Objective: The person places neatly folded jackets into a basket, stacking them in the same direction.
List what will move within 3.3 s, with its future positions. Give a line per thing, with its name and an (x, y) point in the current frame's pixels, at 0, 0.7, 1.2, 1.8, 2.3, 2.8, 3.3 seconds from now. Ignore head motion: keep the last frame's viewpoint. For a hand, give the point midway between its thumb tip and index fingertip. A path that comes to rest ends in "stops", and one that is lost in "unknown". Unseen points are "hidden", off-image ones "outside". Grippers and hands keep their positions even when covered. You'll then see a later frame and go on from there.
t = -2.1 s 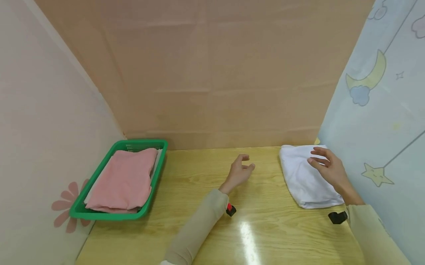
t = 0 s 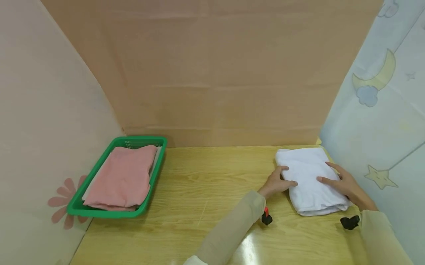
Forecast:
folded white jacket: (309, 180) (308, 182) (307, 184) (301, 181) (293, 175) (282, 171) (267, 170)
left hand: (299, 176) (302, 179) (301, 178) (294, 173) (284, 168) (272, 165) (256, 162)
right hand: (330, 169) (329, 171) (325, 175) (321, 173) (313, 169) (302, 166) (287, 164)

